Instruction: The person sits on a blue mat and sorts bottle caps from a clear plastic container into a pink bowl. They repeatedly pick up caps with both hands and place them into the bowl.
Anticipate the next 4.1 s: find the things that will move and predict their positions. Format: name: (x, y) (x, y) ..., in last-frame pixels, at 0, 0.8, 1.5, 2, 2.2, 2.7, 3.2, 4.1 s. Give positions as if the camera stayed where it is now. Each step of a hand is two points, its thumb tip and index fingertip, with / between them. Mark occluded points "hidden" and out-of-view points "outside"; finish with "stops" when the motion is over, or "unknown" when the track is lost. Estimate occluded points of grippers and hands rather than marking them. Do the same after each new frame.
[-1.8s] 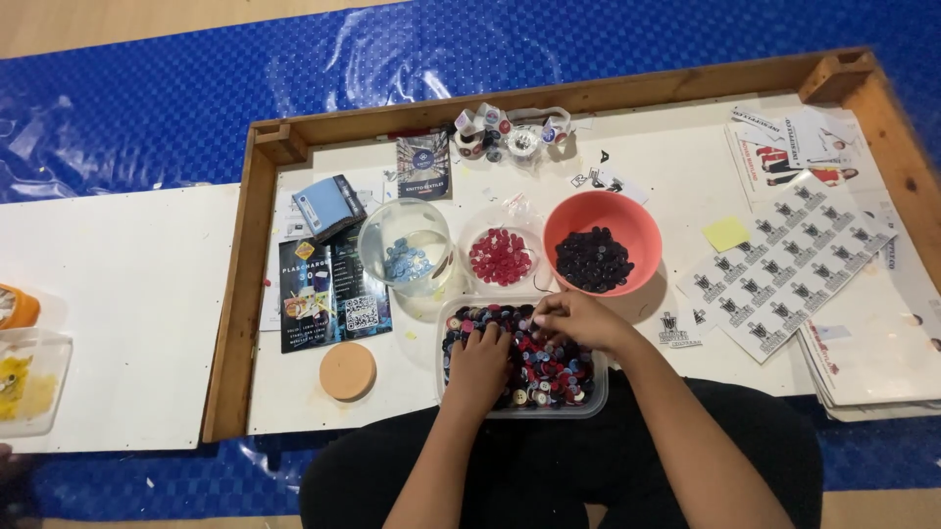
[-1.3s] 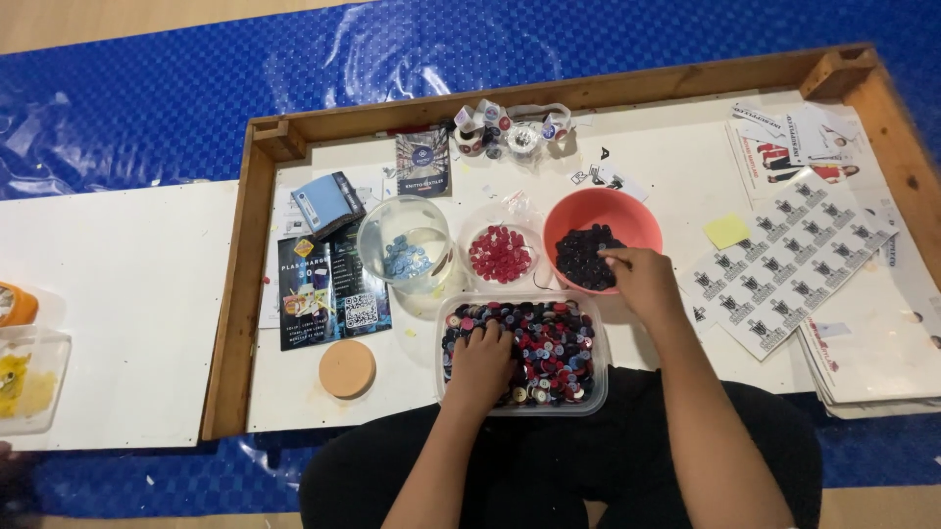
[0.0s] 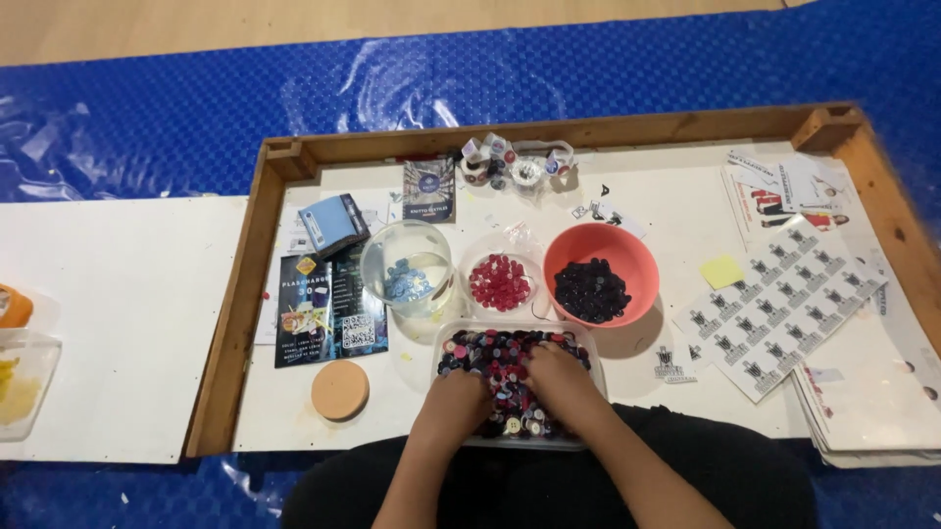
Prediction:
black button: hidden hidden hidden (497, 351) (499, 351) (504, 352) (528, 329) (560, 280)
left hand: (478, 400)/(471, 412) (483, 390)/(491, 376) stops
right hand: (528, 381)/(534, 377) (511, 333)/(508, 336) (501, 373)/(501, 374) (503, 354)/(493, 351) (505, 351)/(495, 355) (507, 354)/(500, 355) (531, 332)/(519, 332) (564, 283)/(560, 276)

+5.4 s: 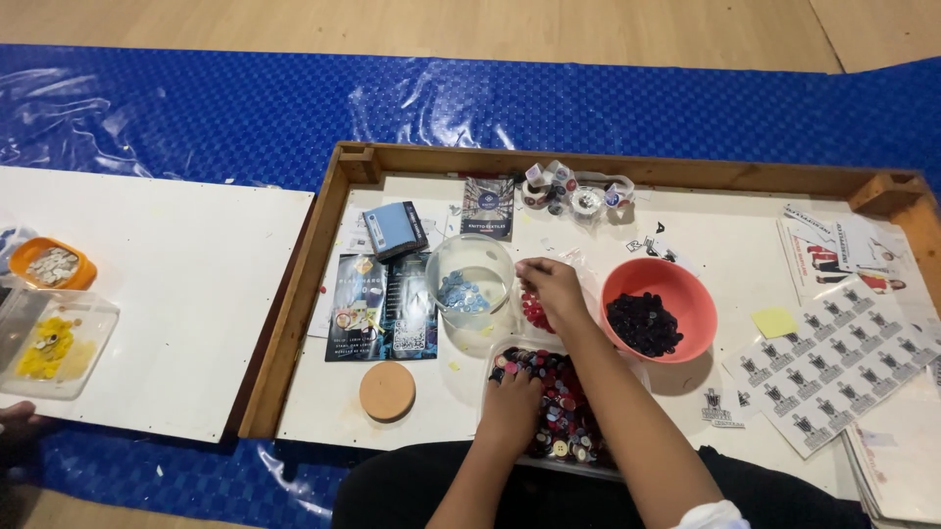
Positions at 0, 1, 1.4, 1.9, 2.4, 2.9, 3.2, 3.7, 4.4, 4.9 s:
light blue button: hidden hidden hidden hidden hidden hidden hidden (579, 391) (475, 302) hidden
left hand: (528, 409)/(535, 393) (536, 405)/(544, 394) (554, 449)/(539, 409) (536, 406)/(545, 393) (548, 434)/(542, 394) (564, 406)/(570, 400) (575, 410)/(582, 406) (583, 395)/(580, 390) (476, 309)/(477, 306) (553, 390)/(563, 376)
right hand: (518, 268)/(518, 266) (595, 410)/(580, 406) (620, 440)/(616, 411) (607, 419)/(598, 404) (587, 449)/(601, 431) (595, 419)/(587, 406) (618, 419)/(609, 407) (623, 411)/(612, 402) (585, 427)/(594, 423) (607, 392)/(603, 383)

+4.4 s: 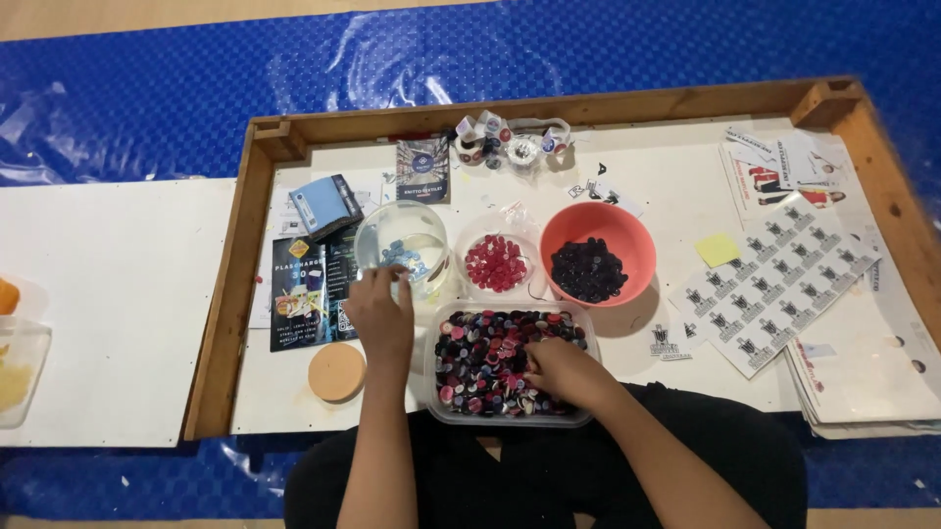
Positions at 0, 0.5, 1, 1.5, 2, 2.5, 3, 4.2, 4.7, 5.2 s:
light blue button: hidden hidden hidden hidden hidden (529, 348) (410, 271) hidden hidden hidden
left hand: (403, 279)/(403, 276) (497, 348)/(506, 333) (510, 356)/(513, 345) (517, 370)/(522, 353) (520, 368)/(520, 349) (532, 353)/(525, 340) (412, 281)/(413, 273) (506, 360)/(512, 351) (506, 363)/(512, 350) (528, 378)/(539, 357)
right hand: (528, 381)/(537, 375) (540, 345)/(537, 336) (566, 366)/(570, 367) (537, 368)/(545, 365) (543, 372)/(549, 370) (549, 341)/(545, 337) (532, 360)/(531, 342) (546, 367)/(550, 368) (560, 339)/(558, 333) (576, 337)/(565, 330)

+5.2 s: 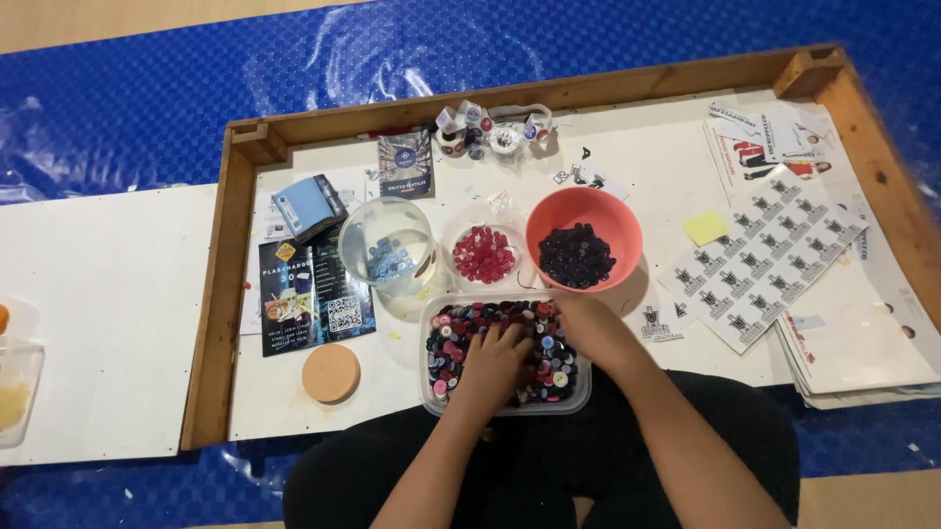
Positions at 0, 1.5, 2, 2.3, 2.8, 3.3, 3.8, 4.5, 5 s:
left hand: (518, 368)/(528, 346) (497, 352)/(499, 351) (414, 280)/(414, 279) (373, 274)/(367, 253) (490, 360)/(491, 342) (509, 397)/(509, 375) (508, 360)/(487, 323) (487, 351)/(482, 317) (494, 374)/(494, 362)
right hand: (562, 324)/(552, 318) (528, 342)/(529, 334) (524, 346)/(524, 339) (523, 345)/(523, 340) (547, 369)/(538, 360) (509, 344)/(504, 349) (524, 333)/(523, 335) (531, 359)/(512, 360) (519, 359)/(493, 327)

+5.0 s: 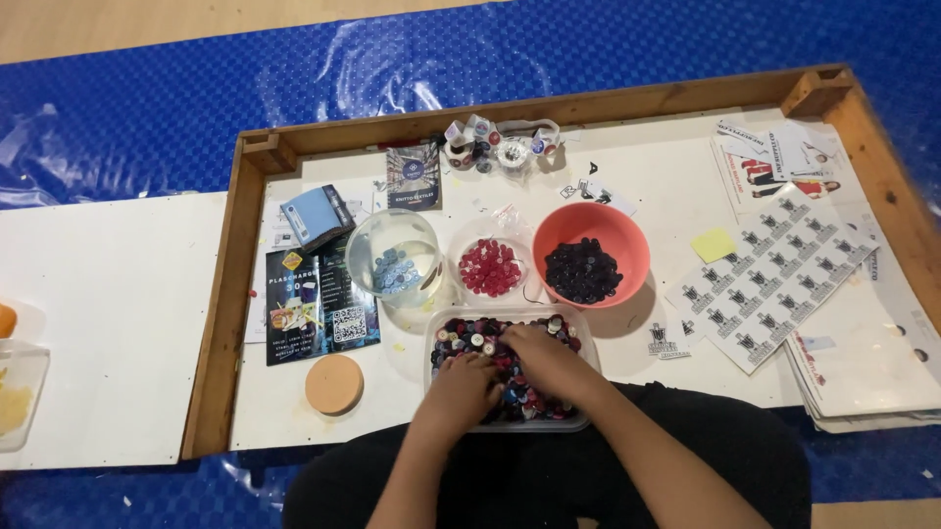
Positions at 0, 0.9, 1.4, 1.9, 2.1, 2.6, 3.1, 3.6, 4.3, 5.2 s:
black button: hidden hidden hidden hidden hidden hidden (506, 317) (564, 248) hidden hidden
left hand: (501, 386)/(500, 374) (512, 382)/(508, 360) (494, 340)/(500, 333) (499, 340)/(496, 335) (508, 332)/(502, 327) (475, 348)/(482, 351) (503, 340)/(506, 335) (552, 279)/(571, 250) (486, 366)/(493, 359) (508, 352)/(506, 348)
right hand: (526, 372)/(500, 338) (503, 339)/(496, 327) (522, 358)/(517, 353) (552, 370)/(543, 361) (547, 345)/(539, 334) (524, 379)/(524, 362) (524, 365)/(520, 337) (519, 360)/(524, 338) (549, 348)/(542, 342) (517, 349)/(512, 347)

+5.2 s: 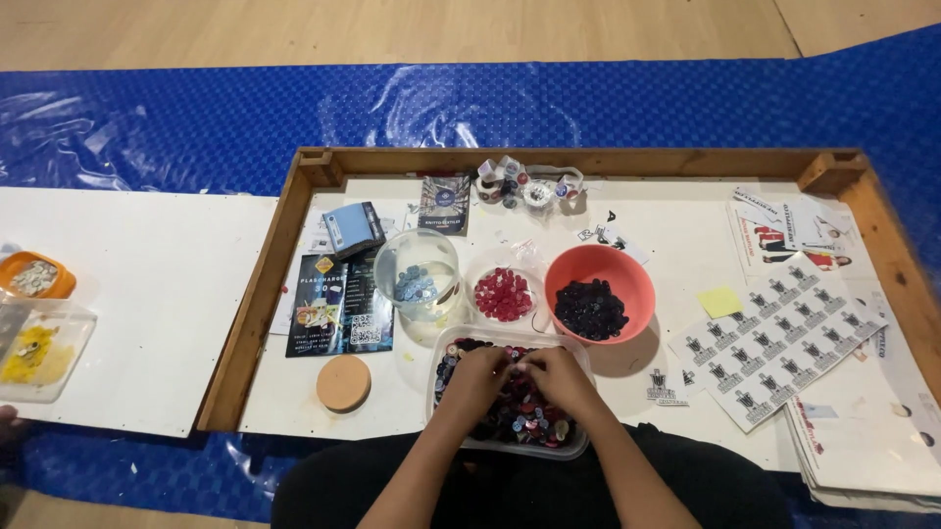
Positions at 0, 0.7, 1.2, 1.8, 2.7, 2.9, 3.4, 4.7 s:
left hand: (510, 369)/(508, 366) (493, 360)/(490, 358) (493, 380)/(499, 372) (524, 411)/(527, 385) (467, 408)/(476, 371) (473, 399)/(477, 369) (459, 365)/(471, 354) (497, 354)/(496, 348)
right hand: (518, 367)/(514, 365) (533, 391)/(526, 371) (527, 385)/(522, 367) (584, 320)/(582, 311) (505, 411)/(497, 377) (503, 423)/(492, 385) (529, 398)/(529, 383) (527, 389)/(528, 370)

